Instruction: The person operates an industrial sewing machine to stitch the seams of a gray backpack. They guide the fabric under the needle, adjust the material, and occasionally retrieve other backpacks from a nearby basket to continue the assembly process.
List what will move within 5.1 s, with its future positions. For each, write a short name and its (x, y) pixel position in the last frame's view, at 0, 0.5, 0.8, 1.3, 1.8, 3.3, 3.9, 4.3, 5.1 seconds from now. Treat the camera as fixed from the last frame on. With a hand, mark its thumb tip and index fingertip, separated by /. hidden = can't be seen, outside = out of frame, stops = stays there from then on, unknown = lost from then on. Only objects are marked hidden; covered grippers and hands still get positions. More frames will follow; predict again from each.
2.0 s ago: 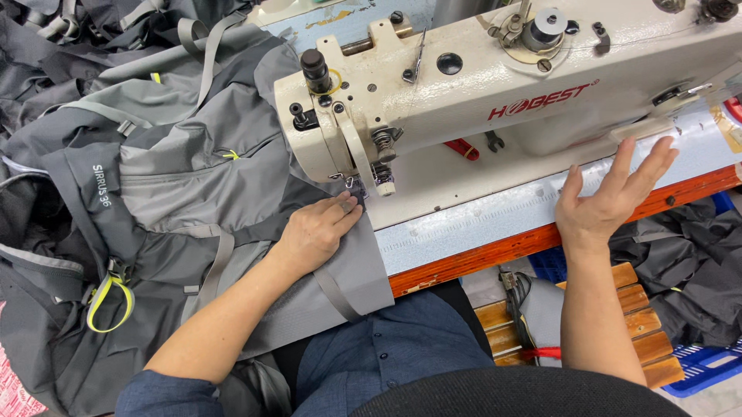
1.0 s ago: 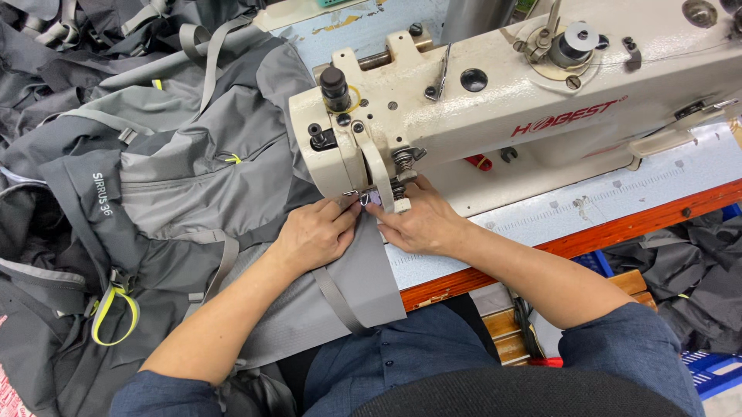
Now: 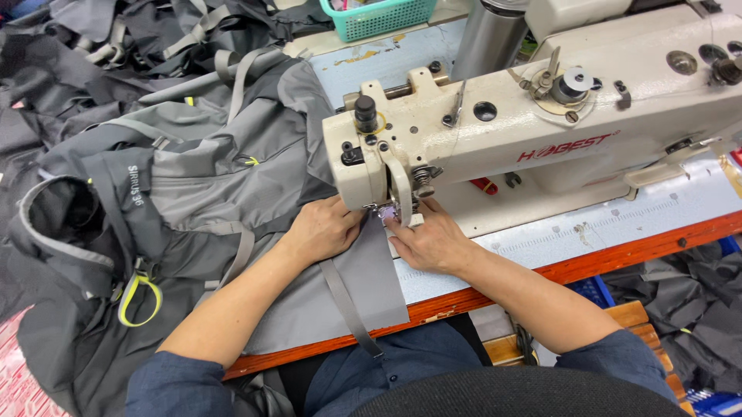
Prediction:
gray backpack: (209, 203) (192, 251) (177, 281) (172, 283) (179, 250) outside stops
dark gray fabric panel: hidden outside outside outside outside outside (208, 277) (234, 297) (178, 290)
left hand: (361, 217)/(355, 217) (333, 239)/(333, 221) (176, 245)/(136, 215) (136, 236)/(96, 213) (38, 286)/(44, 275) unknown
right hand: (396, 241)/(391, 227) (398, 234)/(391, 223) (388, 256)/(371, 246) (370, 265)/(373, 260) (374, 271)/(374, 267) (270, 256)/(266, 197) (301, 282)/(305, 288) (295, 299)/(308, 300) (291, 354)/(281, 317)

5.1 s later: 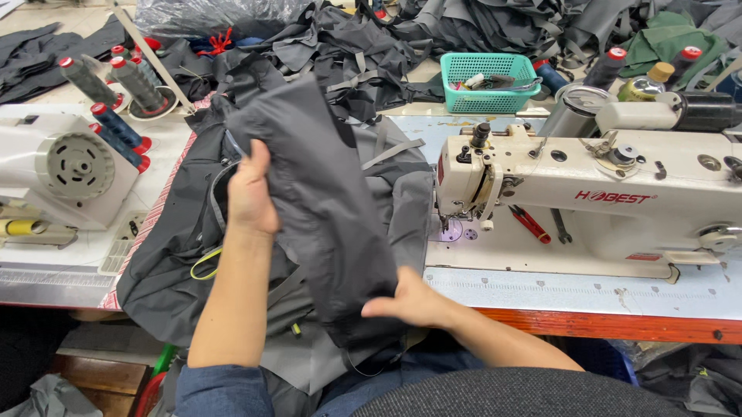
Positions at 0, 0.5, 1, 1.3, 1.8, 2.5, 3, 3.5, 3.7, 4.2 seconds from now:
gray backpack: (215, 255) (215, 255) (267, 220) (275, 199) (266, 214) (281, 223) (274, 215) (273, 203) stops
dark gray fabric panel: (325, 214) (343, 211) (376, 255) (338, 257) (333, 255) (358, 267) (368, 238) (364, 224) (362, 216) (370, 238)
left hand: (264, 145)/(276, 129) (336, 128)/(317, 94) (409, 175)/(401, 168) (355, 174)/(344, 167) (365, 161)/(359, 155) (403, 192)/(393, 173) (406, 164)/(409, 137) (392, 166)/(395, 133) (387, 153)/(381, 119) (416, 199)/(415, 190)
right hand: (369, 297)/(367, 271) (375, 268)/(368, 265) (424, 293)/(413, 283) (383, 324)/(385, 318) (399, 282)/(377, 272) (415, 312)/(391, 285) (413, 302)/(387, 285) (368, 267)/(367, 258) (378, 239)/(379, 243) (410, 232)/(408, 239)

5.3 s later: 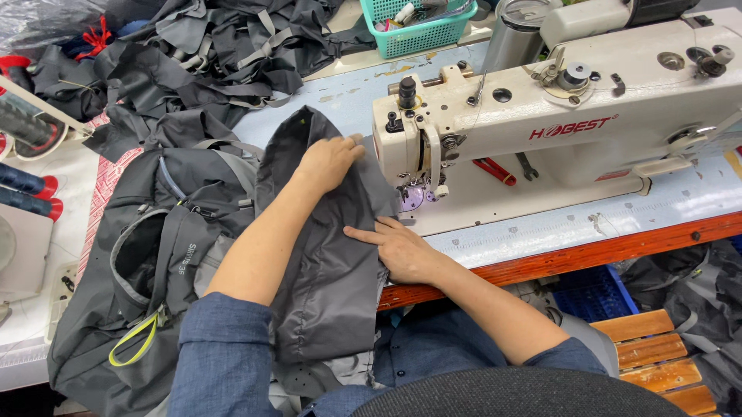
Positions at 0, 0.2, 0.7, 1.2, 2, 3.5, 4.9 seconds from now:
gray backpack: (185, 261) (186, 254) (145, 266) (176, 259) (206, 270) (229, 291) (251, 304)
dark gray fabric panel: (330, 243) (328, 249) (326, 249) (336, 237) (333, 257) (350, 288) (356, 299)
left hand: (344, 160)/(353, 155) (335, 159)/(339, 158) (314, 178)/(323, 164) (354, 157)/(348, 147) (367, 206)/(366, 179) (401, 246)/(402, 213) (414, 239)/(411, 209)
right hand: (382, 254)/(373, 254) (383, 256)/(377, 257) (390, 256)/(380, 254) (392, 253)/(367, 253) (398, 270)/(386, 253) (394, 325)/(382, 308) (394, 332)/(396, 329)

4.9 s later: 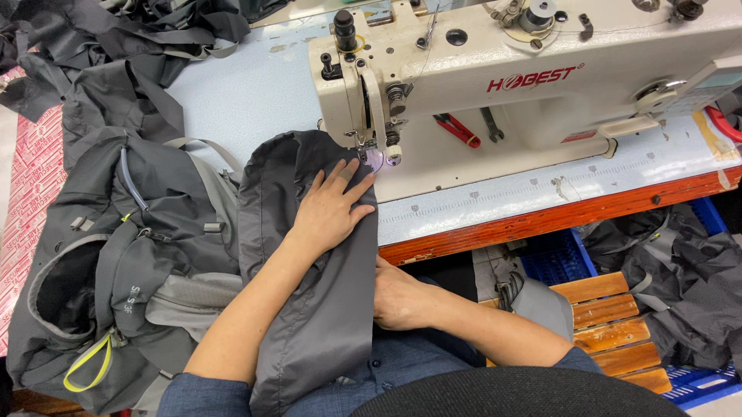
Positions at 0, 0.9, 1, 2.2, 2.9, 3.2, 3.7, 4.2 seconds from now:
gray backpack: (151, 290) (158, 290) (157, 290) (157, 283) (162, 277) (162, 282) (165, 276) (164, 268)
dark gray fabric panel: (313, 272) (318, 265) (318, 266) (319, 244) (315, 220) (309, 223) (312, 220) (311, 200)
left hand: (375, 208)/(373, 176) (376, 199)/(372, 169) (376, 199)/(372, 170) (370, 220)/(376, 196) (363, 245)/(366, 224) (359, 286)/(364, 239) (385, 262)/(384, 234) (371, 234)/(378, 214)
right hand: (352, 305)/(354, 302) (359, 281)/(366, 290) (357, 279)/(363, 287) (364, 271)/(355, 266) (360, 283)/(349, 259) (363, 307)/(353, 295) (366, 313)/(360, 296) (360, 285)/(355, 269)

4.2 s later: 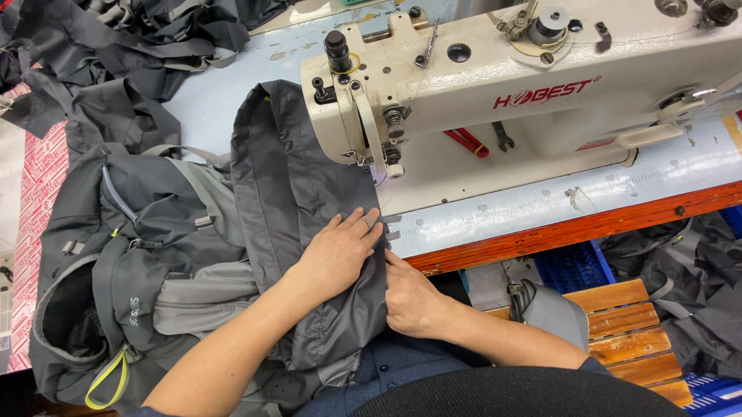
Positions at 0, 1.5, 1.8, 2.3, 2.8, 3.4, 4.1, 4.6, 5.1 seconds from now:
gray backpack: (162, 290) (186, 268) (186, 274) (188, 273) (187, 255) (184, 269) (184, 276) (184, 273) (188, 270)
dark gray fabric panel: (311, 214) (295, 175) (282, 144) (273, 136) (290, 113) (282, 116) (273, 174) (288, 173) (295, 191)
left hand: (372, 248)/(380, 227) (389, 269)/(372, 226) (311, 213)/(312, 218) (284, 178)/(298, 177) (301, 196)/(288, 143) (239, 166)/(244, 154) (262, 210)/(275, 201) (269, 160)/(266, 117) (367, 252)/(358, 245)
right hand: (361, 302)/(356, 285) (372, 267)/(363, 244) (385, 269)/(358, 252) (382, 266)/(369, 262) (384, 290)/(374, 289) (377, 298)/(374, 293) (375, 298)/(376, 293) (374, 296)/(375, 291) (380, 301)/(381, 294)

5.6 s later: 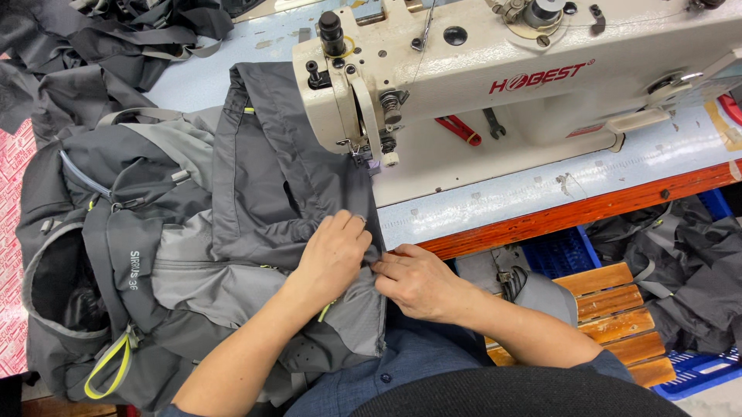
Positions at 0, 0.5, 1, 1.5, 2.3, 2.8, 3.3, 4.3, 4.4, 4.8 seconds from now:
dark gray fabric panel: (284, 180) (280, 170) (283, 173) (284, 176) (283, 179) (282, 172) (275, 161) (279, 167) (277, 166) (279, 172)
sewing machine reverse lever: (636, 120) (636, 120) (615, 137) (621, 136) (637, 123) (640, 119) (640, 119) (619, 136) (612, 140) (619, 135)
left hand: (359, 242)/(361, 238) (365, 247)/(367, 243) (355, 249)/(359, 247) (355, 261)/(358, 260) (353, 257)/(354, 258) (365, 246)/(359, 248) (357, 233)/(356, 235) (350, 236)/(353, 240) (350, 234)/(353, 238) (350, 244)/(353, 248)
right hand: (378, 287)/(377, 281) (393, 272)/(389, 265) (589, 144)/(612, 129) (590, 147)/(620, 126) (581, 148)/(611, 128) (382, 285)/(368, 268) (555, 158)/(571, 139) (589, 149)/(614, 134) (586, 153)/(608, 137) (584, 151)/(617, 132)

